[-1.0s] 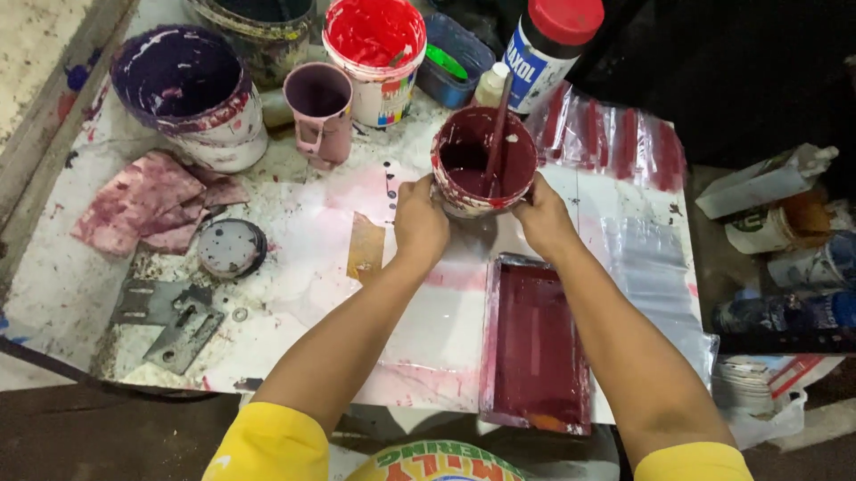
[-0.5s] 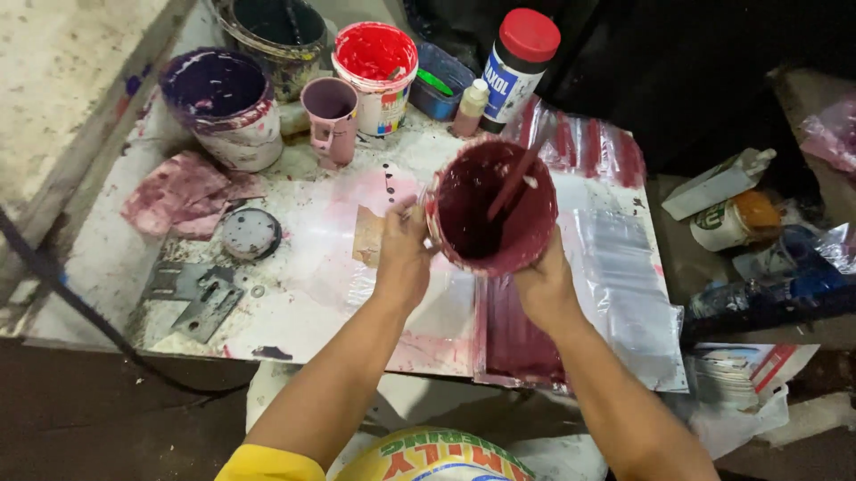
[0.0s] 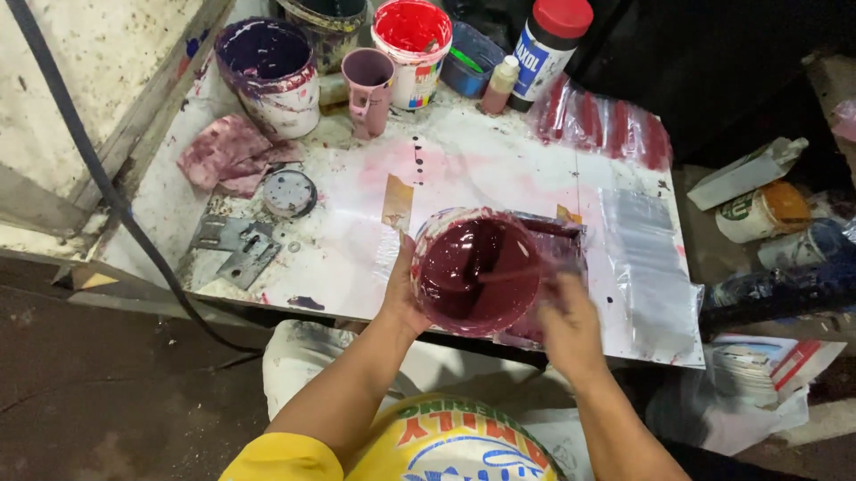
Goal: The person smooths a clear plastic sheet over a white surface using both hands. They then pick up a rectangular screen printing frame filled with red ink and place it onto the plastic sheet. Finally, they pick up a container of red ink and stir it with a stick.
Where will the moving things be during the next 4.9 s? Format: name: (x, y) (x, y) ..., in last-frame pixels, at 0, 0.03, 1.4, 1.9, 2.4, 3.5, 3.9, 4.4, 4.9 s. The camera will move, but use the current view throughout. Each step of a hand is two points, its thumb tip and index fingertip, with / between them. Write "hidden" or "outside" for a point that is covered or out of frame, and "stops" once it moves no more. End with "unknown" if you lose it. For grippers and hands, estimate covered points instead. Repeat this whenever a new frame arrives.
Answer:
white tub of dark red ink: (476, 270) (474, 273) (480, 288) (481, 287) (482, 284) (480, 281) stops
ink-coated stirring stick: (527, 273) (528, 280) (516, 328) (546, 321) (535, 311) (524, 316) (538, 298) (537, 298) (518, 331)
left hand: (406, 237)/(459, 242) (406, 238)/(459, 242) (421, 247)/(456, 247) (422, 248)/(455, 243) (422, 245)/(453, 243) stops
right hand: (541, 308)/(538, 269) (551, 310)/(554, 267) (521, 337)/(519, 328) (544, 330)/(545, 320) (554, 331)/(548, 318) (546, 333)/(535, 319) (542, 323)/(543, 304) (542, 327)/(543, 308) (524, 342)/(515, 330)

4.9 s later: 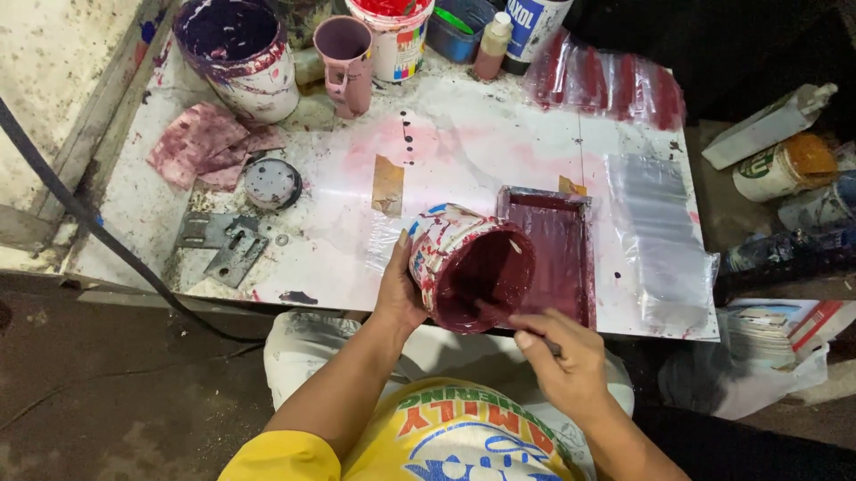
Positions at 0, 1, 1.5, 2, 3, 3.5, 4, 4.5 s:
ink-coated stirring stick: (515, 322) (527, 308) (527, 305) (522, 308) (522, 308) (529, 293) (533, 301) (520, 312)
right hand: (521, 334)/(512, 320) (529, 323)/(525, 304) (531, 318)/(526, 303) (531, 321)/(525, 310) (546, 316)/(536, 307) (547, 311)/(543, 296) (541, 312)/(535, 298) (534, 319)/(524, 312)

